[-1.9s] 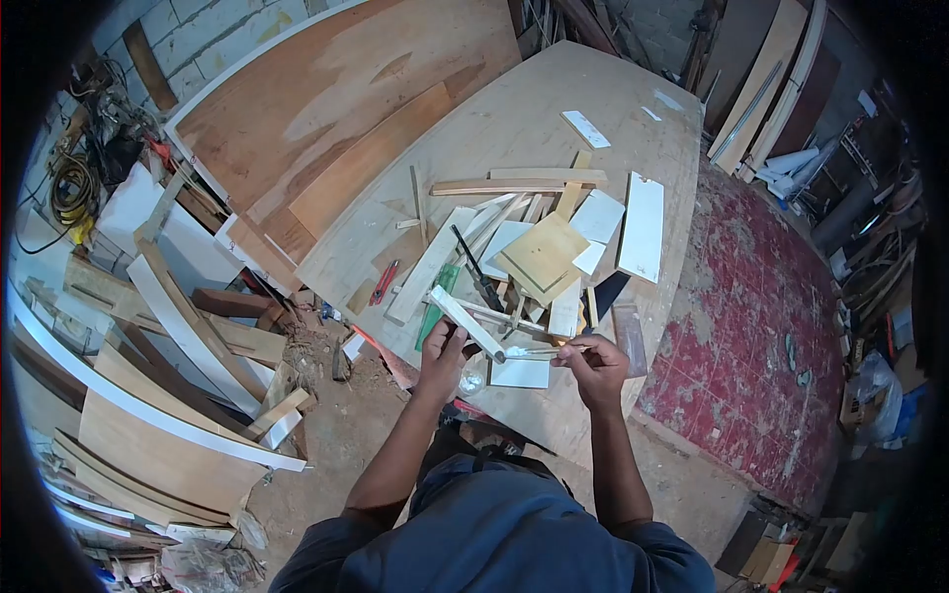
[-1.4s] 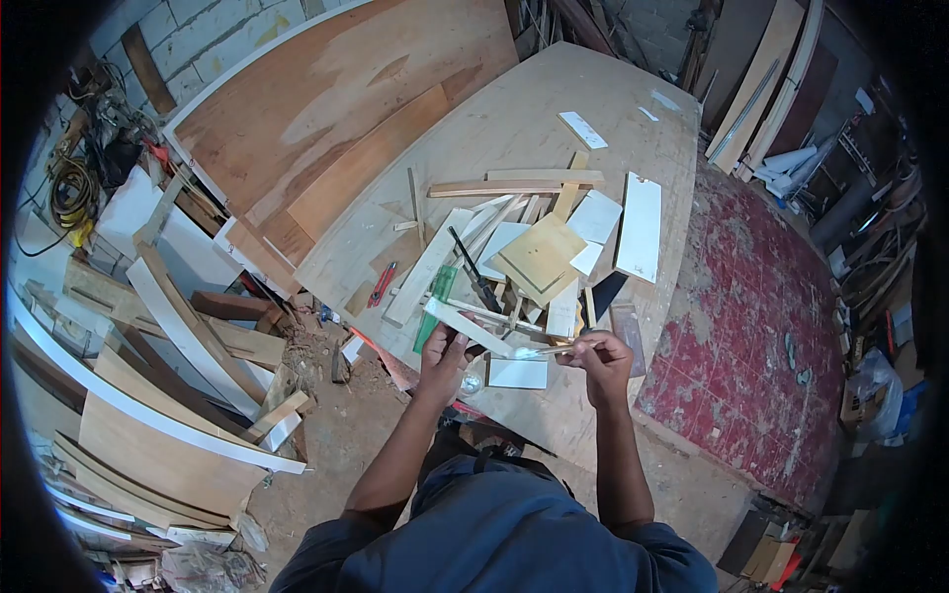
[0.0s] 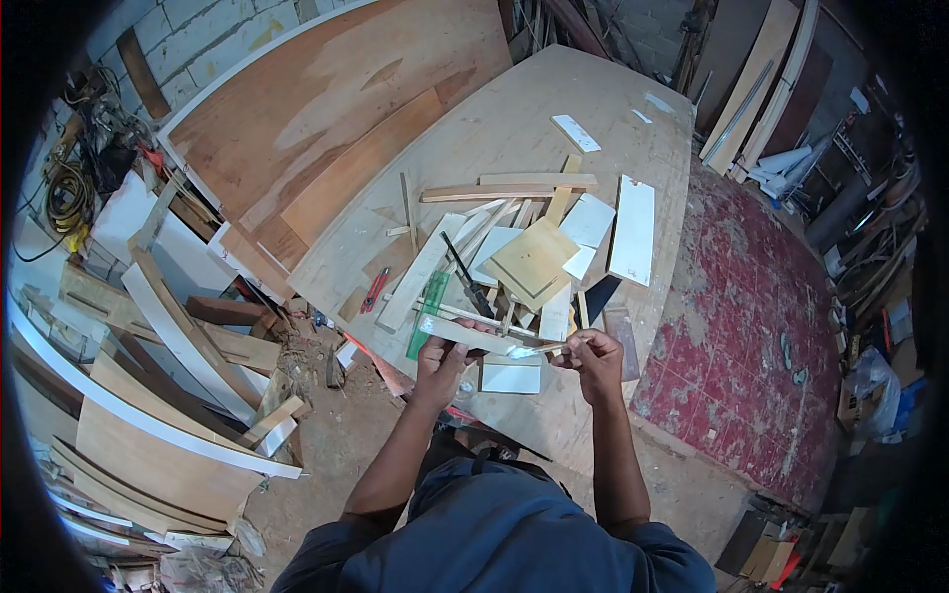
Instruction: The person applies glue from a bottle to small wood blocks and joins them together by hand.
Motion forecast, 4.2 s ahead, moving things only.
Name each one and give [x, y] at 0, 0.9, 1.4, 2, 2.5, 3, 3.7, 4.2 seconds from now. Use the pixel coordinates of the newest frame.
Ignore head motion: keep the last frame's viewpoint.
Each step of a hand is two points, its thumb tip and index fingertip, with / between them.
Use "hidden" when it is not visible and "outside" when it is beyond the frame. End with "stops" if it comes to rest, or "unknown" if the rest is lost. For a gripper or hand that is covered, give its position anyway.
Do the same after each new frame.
right hand: [573, 340]/[569, 342] [573, 339]/[569, 341] [568, 343]/[565, 346] [569, 348]/[566, 349] [581, 342]/[577, 345] [586, 342]/[585, 344] [558, 360]/[558, 345] [548, 370]/[543, 361]

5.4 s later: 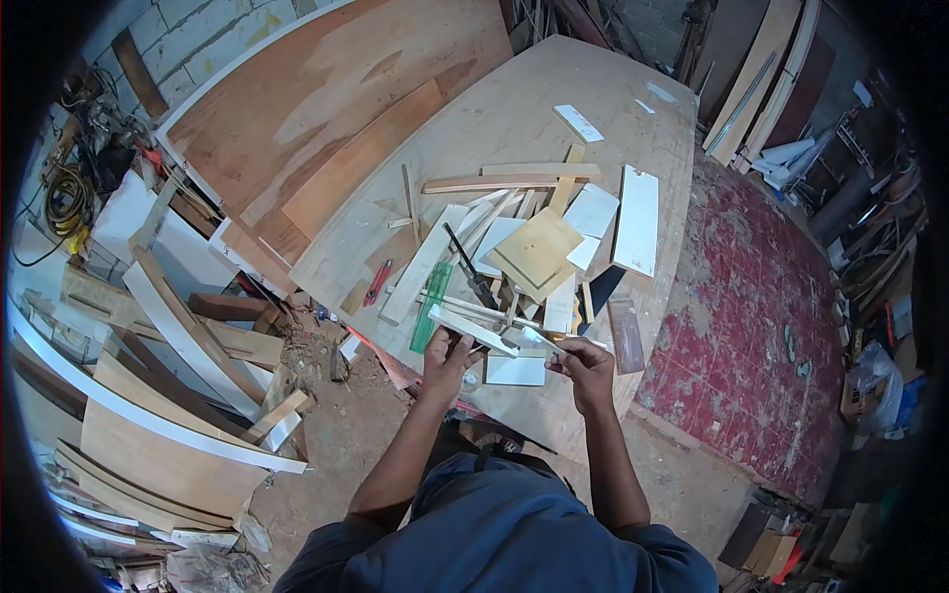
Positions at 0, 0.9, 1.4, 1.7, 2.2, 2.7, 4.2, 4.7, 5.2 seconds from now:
narrow pale wood strip: [473, 331] [509, 366] [509, 364] [504, 361] [403, 326] [400, 312] [555, 337] [557, 353] [560, 376]
thin glue applicator stick: [547, 342] [519, 326] [527, 321] [520, 320] [502, 372] [463, 367] hidden hidden hidden
left hand: [467, 336]/[468, 322] [501, 367]/[510, 353] [500, 364]/[509, 350] [494, 362]/[503, 348] [399, 329]/[403, 318] [393, 313]/[398, 306] [556, 338]/[551, 340] [564, 361]/[558, 370] [490, 397]/[475, 398]
right hand: [562, 356]/[557, 345] [536, 335]/[529, 324] [540, 331]/[534, 320] [534, 331]/[529, 319] [513, 369]/[511, 365] [471, 369]/[469, 360] [563, 371]/[569, 355] [578, 375]/[581, 363] [579, 387]/[579, 376]

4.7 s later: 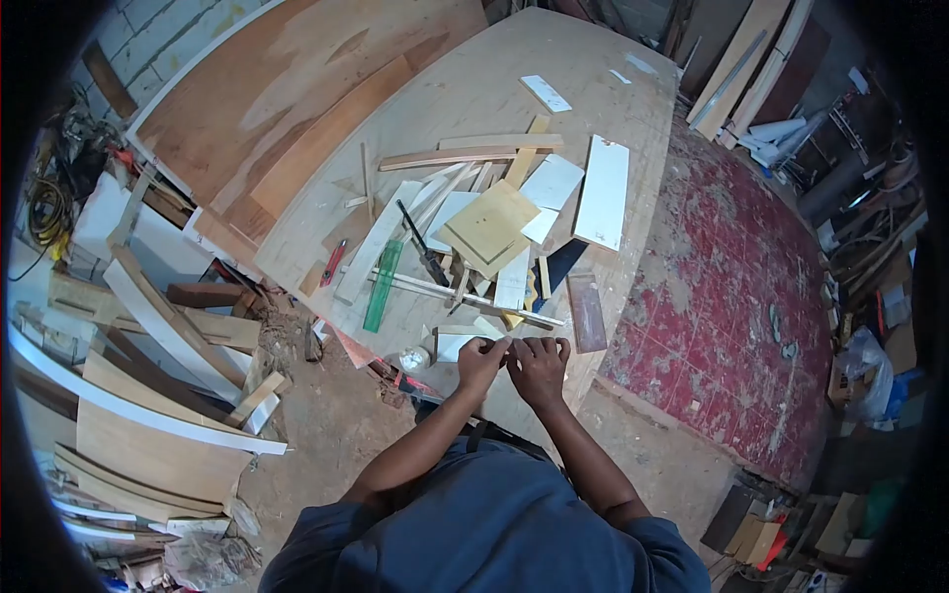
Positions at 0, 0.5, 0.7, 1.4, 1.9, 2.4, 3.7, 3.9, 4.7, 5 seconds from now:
narrow pale wood strip: [495, 332] [504, 356] [486, 355] [458, 330] [449, 319] [434, 314] [463, 334] [463, 344] [460, 354] [465, 357]
small white glue bottle: [414, 360] [414, 359] [412, 358] [304, 265] [288, 247] stops
left hand: [504, 340]/[499, 350] [441, 376]/[427, 376] [427, 367]/[398, 349] [319, 265]/[299, 265] [302, 250]/[283, 245] [308, 289]/[306, 287] [438, 333]/[444, 328] [442, 343]/[446, 339] [434, 358]/[438, 345] [436, 362]/[441, 349]
right hand: [516, 356]/[518, 344] [524, 368]/[524, 356] [506, 368]/[507, 357] [476, 343]/[474, 337] [452, 342]/[452, 333] [447, 326]/[445, 318] [487, 346]/[486, 340] [485, 352]/[482, 347] [509, 335]/[510, 332] [499, 357]/[500, 354]

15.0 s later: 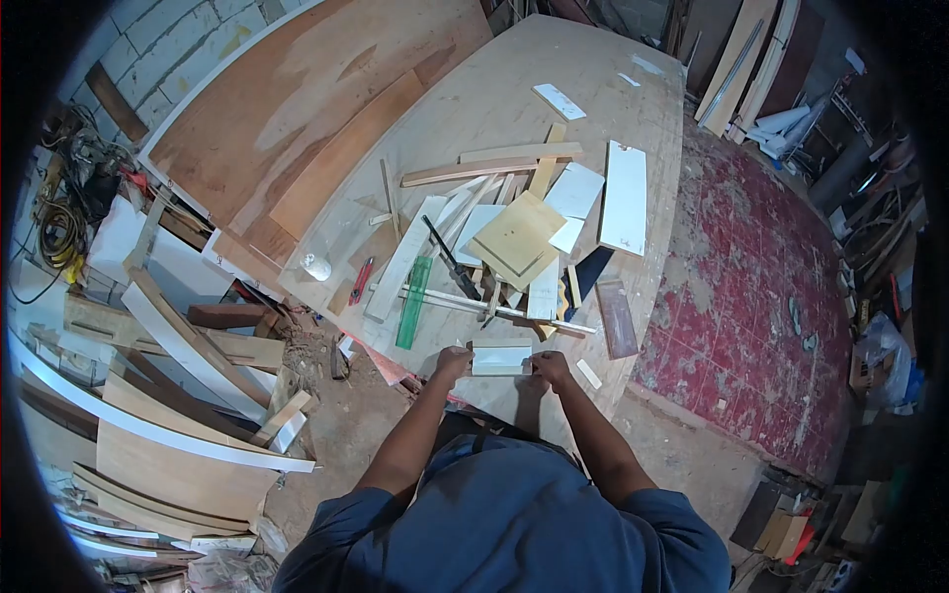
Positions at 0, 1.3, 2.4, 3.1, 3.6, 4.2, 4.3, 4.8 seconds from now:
narrow pale wood strip: [500, 371] [411, 344] [401, 276] [416, 256] [401, 263] [388, 277] stops
small white panel with wood edging: [501, 356] [394, 336] [380, 269] [395, 242] [387, 241] [377, 248] stops
left hand: [474, 353]/[470, 354] [390, 362]/[385, 356] [374, 305]/[375, 301] [383, 279]/[382, 265] [368, 277]/[377, 259] [346, 273]/[354, 250] stops
right hand: [529, 357]/[529, 361] [500, 356]/[502, 352] [445, 314]/[449, 311] [454, 236]/[457, 231] [438, 239]/[426, 198] [435, 275]/[426, 237] [435, 275]/[428, 239] [438, 274]/[432, 243]

